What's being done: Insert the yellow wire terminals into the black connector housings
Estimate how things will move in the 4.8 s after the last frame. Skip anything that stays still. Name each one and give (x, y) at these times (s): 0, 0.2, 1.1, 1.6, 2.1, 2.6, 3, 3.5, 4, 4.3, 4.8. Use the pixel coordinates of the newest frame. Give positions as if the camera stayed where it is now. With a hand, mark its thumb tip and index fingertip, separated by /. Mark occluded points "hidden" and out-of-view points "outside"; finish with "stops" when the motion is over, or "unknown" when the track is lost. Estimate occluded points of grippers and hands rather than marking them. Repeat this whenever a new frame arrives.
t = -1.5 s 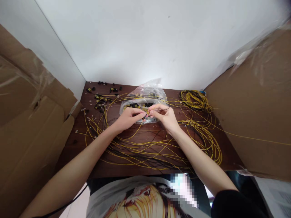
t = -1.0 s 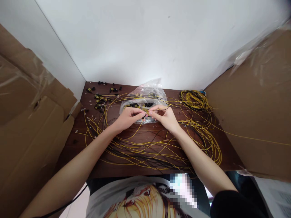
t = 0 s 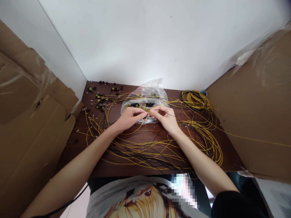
right hand: (150, 111)/(150, 113) (154, 108)/(153, 110) (154, 107)/(154, 109) (153, 109)/(152, 112) (151, 110)/(152, 111) (155, 106)/(155, 109) (149, 112)/(151, 115) (156, 105)/(157, 107) (151, 109)/(152, 112) (155, 106)/(156, 109) (151, 109)/(152, 113)

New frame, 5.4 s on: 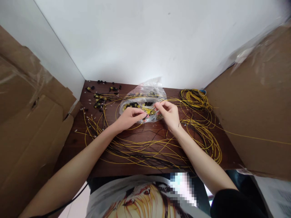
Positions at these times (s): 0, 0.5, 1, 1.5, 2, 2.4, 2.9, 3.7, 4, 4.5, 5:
right hand: (156, 103)/(156, 109) (152, 106)/(152, 114) (156, 103)/(152, 107) (155, 106)/(153, 105) (157, 104)/(156, 104) (159, 102)/(157, 102) (150, 109)/(149, 110) (150, 108)/(150, 110) (150, 108)/(151, 112) (151, 108)/(151, 110) (154, 105)/(154, 108)

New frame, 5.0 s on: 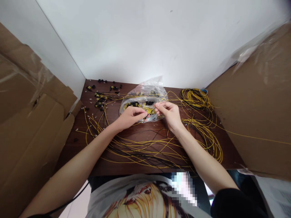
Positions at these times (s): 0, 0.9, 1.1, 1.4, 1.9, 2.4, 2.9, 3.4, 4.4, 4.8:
yellow and black wire pair: (153, 109) (153, 109) (152, 109) (152, 109) (154, 109) (153, 109) (152, 109) (152, 109) (155, 105) (160, 105)
small black connector housing: (147, 116) (147, 117) (147, 117) (147, 116) (147, 117) (147, 117) (147, 117) (147, 116) (162, 104) (172, 101)
left hand: (148, 115)/(148, 121) (148, 115)/(147, 122) (148, 116)/(147, 122) (149, 115)/(148, 122) (148, 116)/(148, 122) (148, 116)/(148, 122) (148, 116)/(147, 122) (148, 114)/(148, 120) (145, 110)/(146, 116) (145, 113)/(147, 114)
right hand: (155, 104)/(155, 107) (156, 104)/(154, 108) (154, 104)/(152, 110) (153, 106)/(152, 112) (159, 101)/(156, 107) (157, 102)/(156, 109) (153, 107)/(152, 109) (155, 105)/(155, 109) (170, 96)/(168, 99) (185, 93)/(183, 96)

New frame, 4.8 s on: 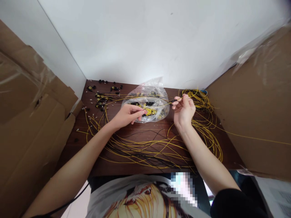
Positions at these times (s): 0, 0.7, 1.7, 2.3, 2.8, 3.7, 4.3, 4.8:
yellow and black wire pair: (160, 106) (157, 109) (153, 109) (154, 108) (152, 108) (154, 108) (155, 107) (160, 106)
small black connector housing: (173, 102) (162, 108) (149, 114) (147, 114) (147, 112) (158, 106) (159, 105) (172, 101)
left hand: (145, 113)/(147, 115) (144, 111)/(146, 110) (149, 115)/(149, 115) (149, 114)/(148, 115) (147, 113)/(148, 114) (145, 112)/(145, 118) (145, 112)/(146, 117) (146, 114)/(144, 120)
right hand: (186, 94)/(184, 97) (173, 96)/(168, 98) (158, 104)/(156, 108) (162, 101)/(160, 103) (158, 104)/(156, 106) (162, 101)/(162, 102) (168, 98)/(168, 102) (185, 94)/(184, 98)

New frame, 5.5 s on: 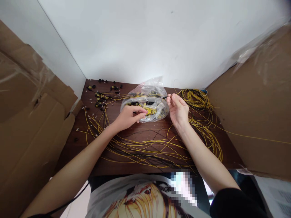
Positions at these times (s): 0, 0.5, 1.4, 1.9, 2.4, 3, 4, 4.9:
yellow and black wire pair: (158, 105) (151, 107) (151, 109) (151, 107) (152, 105) (149, 106) stops
small black connector housing: (165, 99) (150, 107) (149, 110) (149, 108) (150, 106) (147, 109) stops
left hand: (146, 115)/(148, 114) (146, 110)/(147, 109) (148, 113)/(148, 120) (148, 113)/(150, 115) (146, 112)/(148, 108) (147, 111)/(149, 111) (148, 112)/(148, 117) (148, 111)/(147, 116)
right hand: (172, 96)/(174, 96) (157, 103)/(158, 103) (154, 105)/(155, 107) (152, 108)/(153, 106) (156, 104)/(157, 103) (150, 108)/(150, 106) (151, 108)/(151, 104) (151, 107)/(151, 106)

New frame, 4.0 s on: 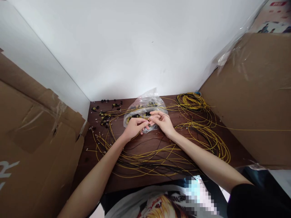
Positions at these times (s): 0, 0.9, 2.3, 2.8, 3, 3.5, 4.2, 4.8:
right hand: (150, 118)/(150, 115) (151, 117)/(151, 117) (149, 119)/(149, 118) (151, 116)/(151, 117) (150, 117)/(151, 118) (152, 116)/(152, 119) (153, 114)/(152, 117) (155, 113)/(154, 116)

